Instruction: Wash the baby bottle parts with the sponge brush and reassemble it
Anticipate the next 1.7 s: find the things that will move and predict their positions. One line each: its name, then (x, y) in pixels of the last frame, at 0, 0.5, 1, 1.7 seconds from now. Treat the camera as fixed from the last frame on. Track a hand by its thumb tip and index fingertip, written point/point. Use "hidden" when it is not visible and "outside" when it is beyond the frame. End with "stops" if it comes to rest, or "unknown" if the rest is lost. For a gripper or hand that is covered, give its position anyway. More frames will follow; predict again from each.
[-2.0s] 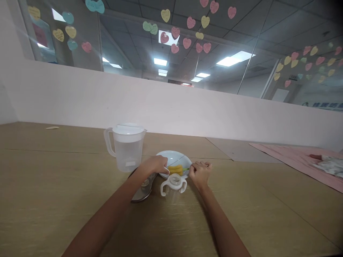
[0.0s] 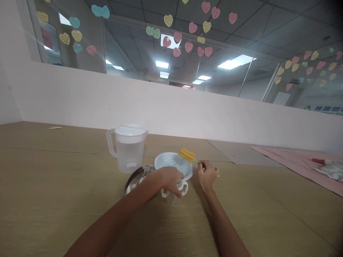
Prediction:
yellow sponge brush with green handle: (196, 161) (204, 154) (193, 153) (184, 159)
clear baby bottle with white handles: (175, 191) (174, 150) (166, 146) (163, 146)
left hand: (184, 199)/(182, 187) (182, 160)/(181, 141) (171, 151)/(174, 135) (167, 149)/(180, 143)
right hand: (202, 164)/(199, 165) (208, 163)/(204, 159) (195, 163)/(194, 155) (188, 164)/(188, 160)

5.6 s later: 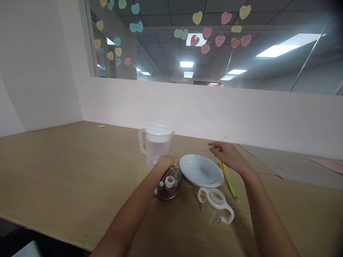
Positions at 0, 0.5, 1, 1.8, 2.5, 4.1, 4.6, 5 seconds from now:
thin wire straw brush: (213, 146) (213, 151) (214, 147) (229, 129) (232, 144) hidden (287, 133) (324, 138)
clear nipple with weighted straw: hidden hidden hidden (198, 144) (210, 150) (214, 145) (206, 142) (200, 143)
right hand: (212, 148)/(208, 146) (213, 153)/(207, 150) (212, 149)/(207, 144) (220, 139)/(207, 133) (254, 127)/(249, 119) (217, 133)/(225, 150) (298, 126)/(308, 147) outside

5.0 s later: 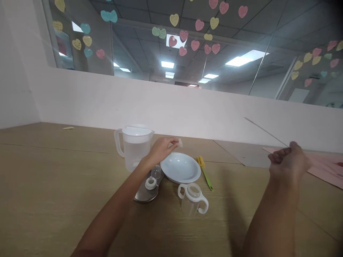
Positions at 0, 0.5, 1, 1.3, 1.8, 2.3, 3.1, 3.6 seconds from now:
thin wire straw brush: (268, 133) (196, 158) (192, 161) (189, 162) hidden hidden hidden hidden
clear nipple with weighted straw: (180, 143) (179, 153) (171, 164) (178, 168) (191, 143) (204, 155) (197, 181) (192, 186)
left hand: (179, 145)/(180, 144) (177, 154)/(179, 154) (172, 166)/(175, 167) (177, 169)/(180, 170) (192, 149)/(193, 147) (203, 163)/(206, 161) (158, 173)/(158, 171) unknown
right hand: (281, 143)/(288, 154) (208, 147)/(215, 154) (202, 152)/(207, 157) (196, 158)/(201, 161) (201, 132)/(194, 140) (197, 159)/(198, 157) (194, 188)/(197, 181) (226, 199)/(224, 204)

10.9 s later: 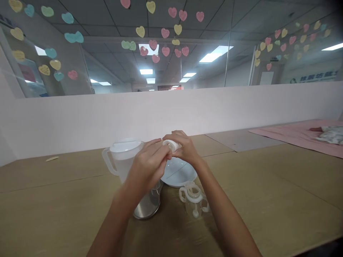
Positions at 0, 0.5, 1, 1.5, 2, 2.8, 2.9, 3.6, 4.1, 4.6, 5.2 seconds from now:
clear baby bottle with white handles: (194, 201) (194, 201) (195, 200) (189, 197) (180, 195) stops
white bottle collar ring: (171, 146) (176, 146) (193, 150) (196, 158) (197, 158) (196, 162) (196, 163) (191, 167) (188, 180) (187, 182) (182, 185)
clear nipple with weighted straw: (191, 187) (191, 187) (192, 185) (185, 184) (178, 182) (179, 183) (179, 183) (179, 181) hidden hidden hidden
left hand: (164, 155)/(169, 160) (171, 156)/(175, 154) (199, 195)/(196, 178) (194, 197)/(191, 186) (179, 192)/(181, 176) (181, 182)/(184, 183) (180, 181)/(184, 183) (179, 185)/(185, 178) (179, 185)/(181, 185) (178, 188)/(183, 184) (175, 201)/(174, 191)
right hand: (163, 151)/(163, 143) (169, 152)/(171, 148) (189, 146)/(198, 151) (193, 156)/(196, 154) (195, 157)/(194, 155) (194, 161)/(193, 160) (194, 161)/(193, 161) (191, 164)/(190, 164) (187, 179)/(189, 174) (186, 181)/(185, 176) (183, 184)/(181, 181)

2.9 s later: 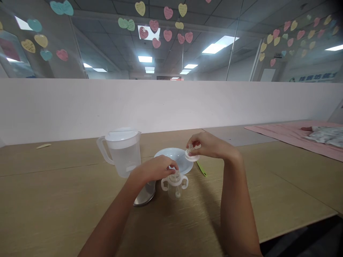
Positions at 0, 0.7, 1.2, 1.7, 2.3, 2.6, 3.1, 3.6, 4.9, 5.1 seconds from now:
white bottle collar ring: (192, 154) (187, 158) (184, 171) (182, 172) (177, 175) stops
left hand: (175, 172)/(180, 173) (175, 175)/(180, 169) (174, 175)/(176, 176) (173, 178)/(179, 174) (170, 190)/(169, 180) (170, 190)/(166, 178) (171, 190)/(169, 180) (169, 190)/(170, 179) (170, 191)/(166, 181) (171, 191)/(167, 181)
right hand: (191, 153)/(190, 152) (188, 156)/(186, 155) (182, 169)/(184, 165) (181, 171)/(181, 167) (178, 174)/(176, 171) (181, 170)/(174, 173) (173, 169)/(175, 168) (174, 170)/(168, 162) (171, 170)/(169, 166) (171, 169)/(170, 166)

